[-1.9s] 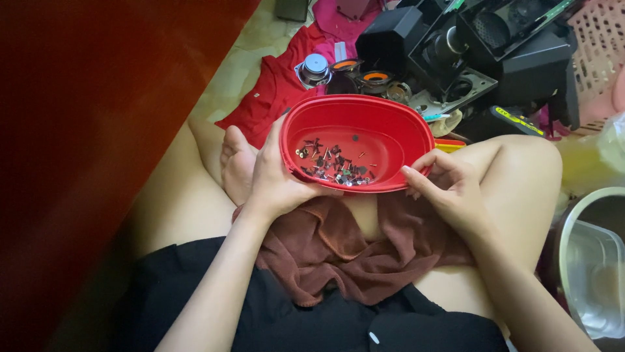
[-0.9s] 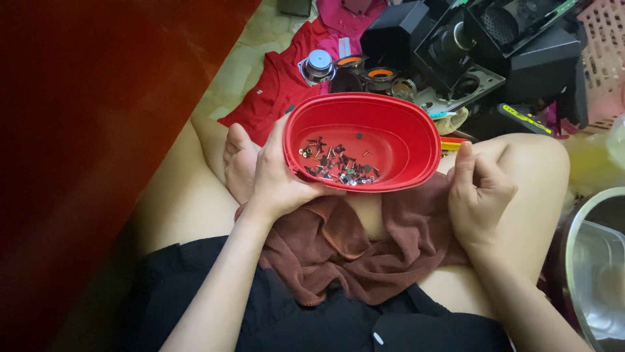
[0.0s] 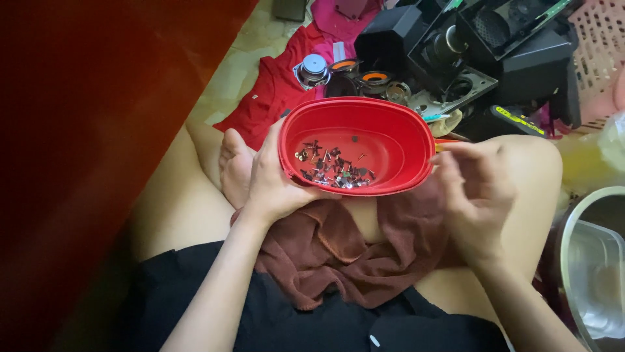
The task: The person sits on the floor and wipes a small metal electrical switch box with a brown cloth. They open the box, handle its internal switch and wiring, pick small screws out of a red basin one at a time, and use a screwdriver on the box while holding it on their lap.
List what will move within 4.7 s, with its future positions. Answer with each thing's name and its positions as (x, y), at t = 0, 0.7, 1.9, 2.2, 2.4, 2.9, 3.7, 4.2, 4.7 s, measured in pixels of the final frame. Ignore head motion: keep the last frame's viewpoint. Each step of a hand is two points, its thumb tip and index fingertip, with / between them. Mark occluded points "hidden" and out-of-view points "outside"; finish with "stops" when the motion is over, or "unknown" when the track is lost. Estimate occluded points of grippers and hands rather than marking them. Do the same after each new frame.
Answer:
right hand: (443, 162)/(446, 148) (372, 179)/(367, 173) (346, 170)/(327, 176) (347, 172)/(327, 180) (359, 163)/(339, 169) (329, 183)/(329, 173) (323, 176)/(325, 168) (346, 156)/(347, 147) (322, 174)/(327, 174)

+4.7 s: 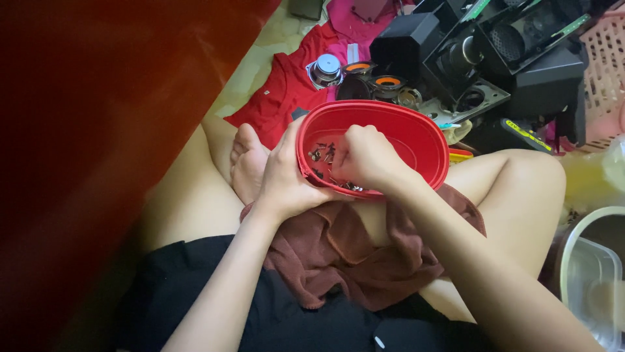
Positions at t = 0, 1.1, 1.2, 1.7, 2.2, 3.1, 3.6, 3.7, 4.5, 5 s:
right hand: (332, 172)/(336, 172) (364, 146)/(343, 126) (364, 147)/(342, 127) (369, 140)/(354, 133) (427, 129)/(419, 131) (480, 148)/(472, 154) (466, 159)/(462, 154) (469, 157)/(465, 154) (391, 181)/(373, 190) (374, 179)/(366, 173)

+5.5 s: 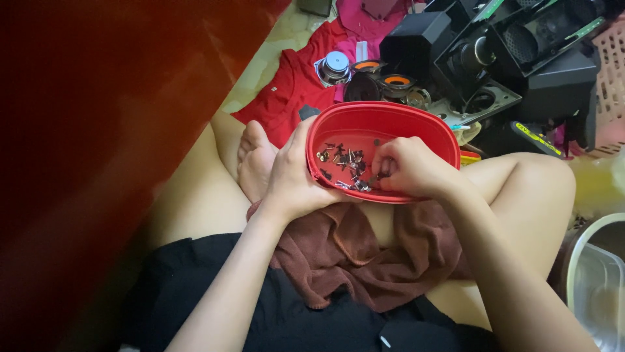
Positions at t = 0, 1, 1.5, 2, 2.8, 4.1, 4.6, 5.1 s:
small silver screw: hidden hidden (372, 168) (382, 152) (391, 154) (379, 150) (379, 150) (379, 160)
right hand: (381, 185)/(377, 177) (378, 180)/(383, 181) (378, 167)/(378, 161) (396, 133)/(372, 137) (404, 139)/(380, 137) (408, 124)/(370, 135) (402, 136)/(371, 134) (387, 161)/(368, 141)

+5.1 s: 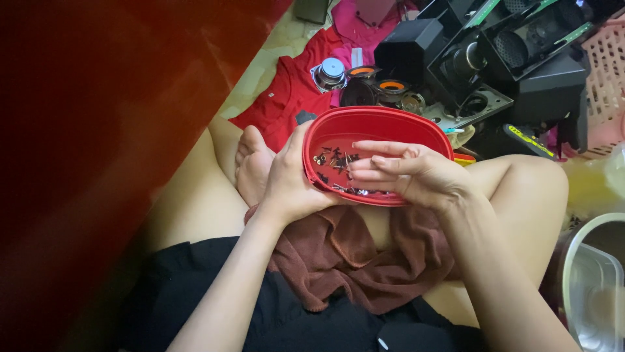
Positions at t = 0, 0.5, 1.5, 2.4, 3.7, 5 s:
right hand: (381, 162)/(363, 142) (376, 147)/(368, 150) (347, 164)/(344, 163) (358, 178)/(347, 174) (400, 157)/(380, 153) (381, 185)/(359, 198)

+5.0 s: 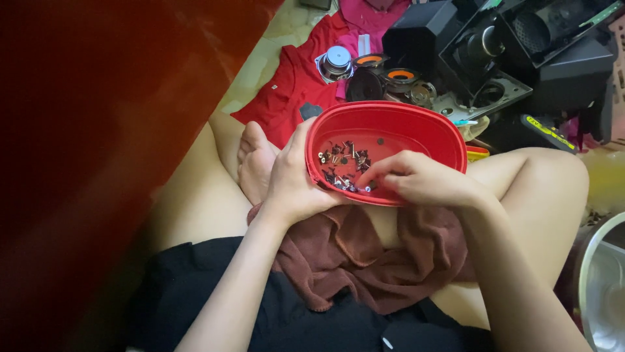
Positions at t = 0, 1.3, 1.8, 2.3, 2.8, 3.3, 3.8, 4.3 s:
right hand: (388, 180)/(366, 193) (413, 147)/(394, 135) (474, 150)/(462, 138) (459, 138)/(442, 143) (397, 169)/(396, 180) (439, 140)/(426, 137) (453, 136)/(434, 134) (421, 179)/(405, 177)

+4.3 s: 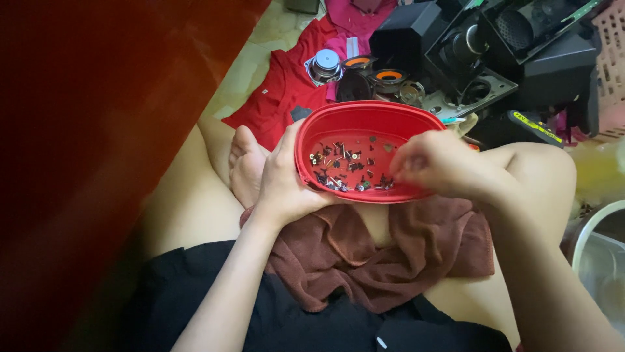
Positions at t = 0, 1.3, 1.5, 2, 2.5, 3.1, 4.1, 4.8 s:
red oval plastic basin: (374, 152) (365, 125) (370, 103) (325, 47) (296, 75) (285, 86) stops
small silver screw: hidden (386, 124) (375, 100) (454, 119) (443, 142) (356, 144) hidden hidden
left hand: (352, 192)/(320, 120) (355, 173)/(311, 105) (367, 151)/(317, 81) (325, 76)/(274, 41) (310, 85)/(259, 78) (333, 116)/(333, 100) (343, 114)/(339, 118) (341, 112)/(338, 120)
right hand: (412, 176)/(396, 175) (396, 133)/(384, 121) (383, 109)/(378, 92) (453, 127)/(451, 114) (440, 149)/(443, 138) (364, 136)/(357, 131) (344, 147)/(349, 147) (340, 151)/(342, 150)

